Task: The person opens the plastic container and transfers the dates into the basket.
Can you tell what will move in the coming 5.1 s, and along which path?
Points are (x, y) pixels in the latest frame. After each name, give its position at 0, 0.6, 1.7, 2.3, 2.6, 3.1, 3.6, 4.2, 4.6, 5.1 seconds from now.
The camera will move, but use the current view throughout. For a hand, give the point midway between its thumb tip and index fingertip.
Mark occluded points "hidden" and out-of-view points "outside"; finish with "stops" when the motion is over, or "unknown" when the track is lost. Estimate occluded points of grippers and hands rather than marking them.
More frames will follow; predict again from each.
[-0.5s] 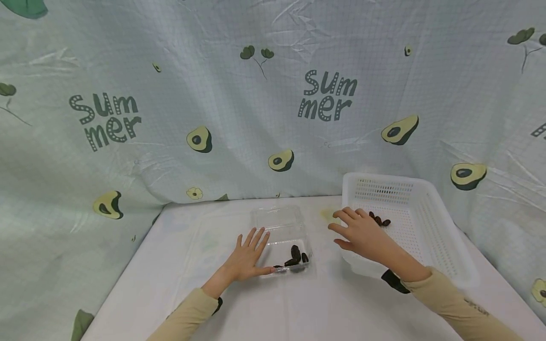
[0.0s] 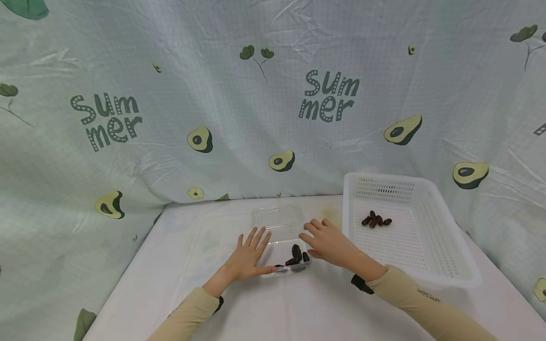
dark brown date: (296, 251) (296, 251) (295, 253) (295, 254) (295, 253) (297, 253) (296, 252) (300, 246) (302, 247) (322, 243)
right hand: (301, 244) (291, 248) (293, 253) (294, 253) (293, 252) (293, 249) (288, 246) (294, 242) (297, 244) (319, 238)

